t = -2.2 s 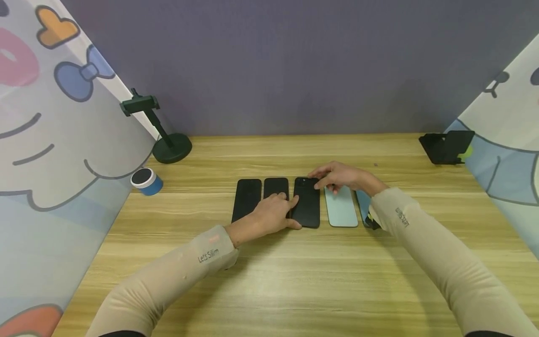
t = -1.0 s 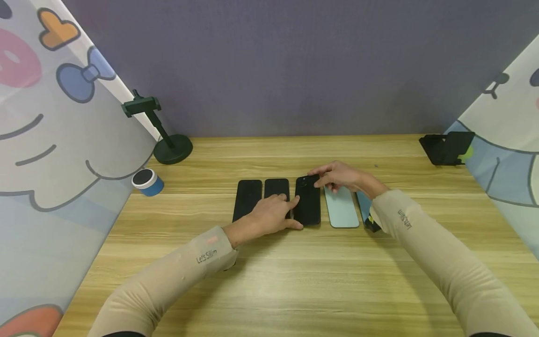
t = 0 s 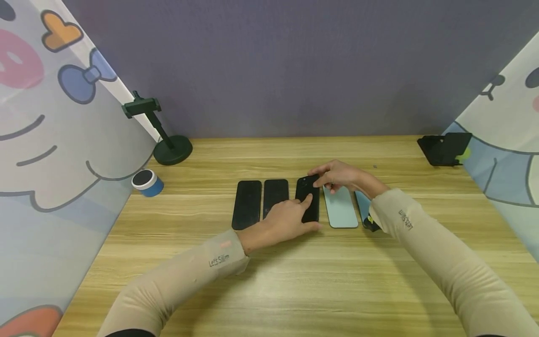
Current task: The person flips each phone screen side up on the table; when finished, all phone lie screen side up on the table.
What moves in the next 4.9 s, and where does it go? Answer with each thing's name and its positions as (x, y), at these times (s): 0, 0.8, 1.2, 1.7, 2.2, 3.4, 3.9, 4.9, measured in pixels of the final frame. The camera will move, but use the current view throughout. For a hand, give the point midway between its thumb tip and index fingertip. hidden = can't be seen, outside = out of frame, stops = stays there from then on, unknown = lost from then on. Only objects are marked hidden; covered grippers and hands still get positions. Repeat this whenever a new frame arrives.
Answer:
left hand: (318, 212) (313, 207) (305, 201) (294, 195) (292, 193) (295, 197) (299, 202) (300, 207)
right hand: (311, 179) (310, 170) (311, 167) (320, 167) (320, 172) (314, 175) (313, 177) (310, 182)

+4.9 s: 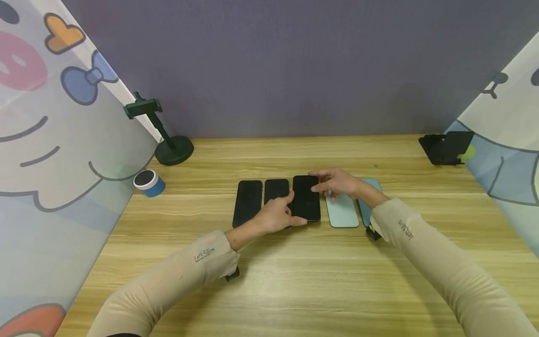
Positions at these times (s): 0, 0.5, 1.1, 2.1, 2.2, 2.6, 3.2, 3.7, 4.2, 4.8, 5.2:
left hand: (300, 207) (301, 208) (301, 209) (300, 209) (301, 210) (302, 214) (300, 213) (307, 207) (332, 213) stops
right hand: (310, 182) (309, 184) (308, 185) (309, 186) (308, 186) (308, 186) (306, 186) (313, 181) (340, 177) (340, 182) (339, 182)

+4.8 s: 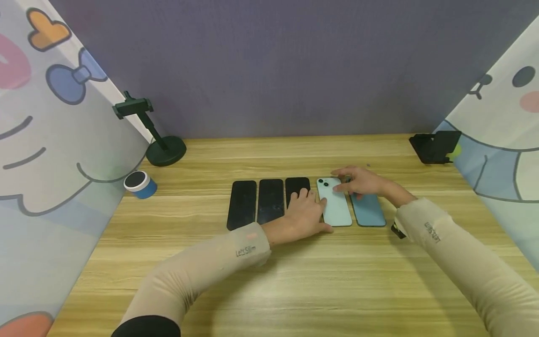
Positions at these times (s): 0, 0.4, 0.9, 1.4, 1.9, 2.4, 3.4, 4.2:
left hand: (333, 216) (330, 214) (327, 215) (326, 215) (325, 213) (325, 213) (342, 210) (340, 208)

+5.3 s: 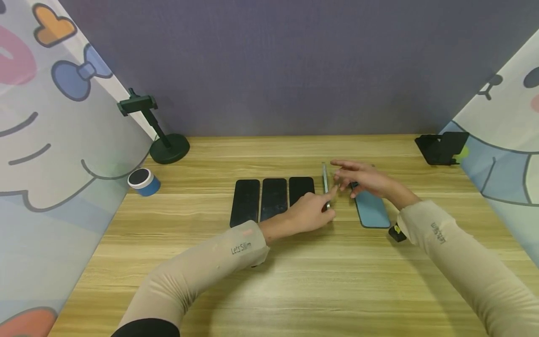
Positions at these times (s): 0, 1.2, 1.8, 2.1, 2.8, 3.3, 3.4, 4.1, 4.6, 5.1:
pale mint phone: (326, 187) (331, 191) (334, 185) (333, 183) (335, 189) (336, 193) (336, 193) (337, 201) stops
left hand: (338, 198) (323, 192) (324, 189) (325, 189) (329, 197) (330, 201) (330, 201) (331, 209) stops
right hand: (337, 166) (344, 168) (346, 167) (345, 167) (344, 171) (343, 175) (343, 176) (341, 181) stops

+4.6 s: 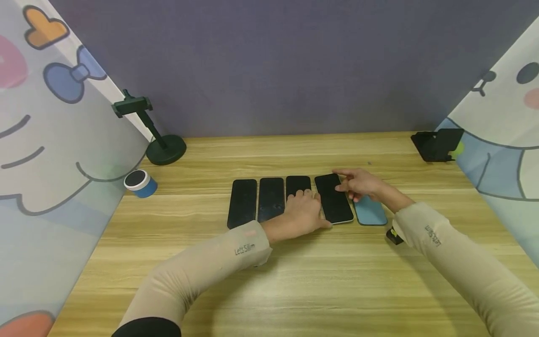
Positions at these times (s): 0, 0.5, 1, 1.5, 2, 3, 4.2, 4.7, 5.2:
pale mint phone: (334, 198) (332, 198) (330, 199) (330, 199) (330, 198) (325, 189) stops
left hand: (329, 211) (328, 211) (324, 210) (324, 210) (323, 210) (349, 208) (364, 214) stops
right hand: (336, 179) (336, 181) (336, 182) (337, 184) (336, 184) (360, 176) (370, 181) stops

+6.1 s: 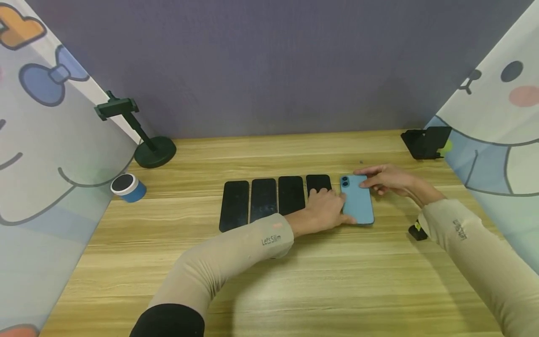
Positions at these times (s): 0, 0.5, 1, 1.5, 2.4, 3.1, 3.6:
blue phone: (357, 199) (355, 197) (353, 196) (351, 193) stops
left hand: (357, 209) (376, 210) (372, 209) (364, 203) (355, 199) (342, 195) (342, 194)
right hand: (360, 179) (358, 177) (358, 176) (357, 171) (353, 166) (366, 169) (367, 175)

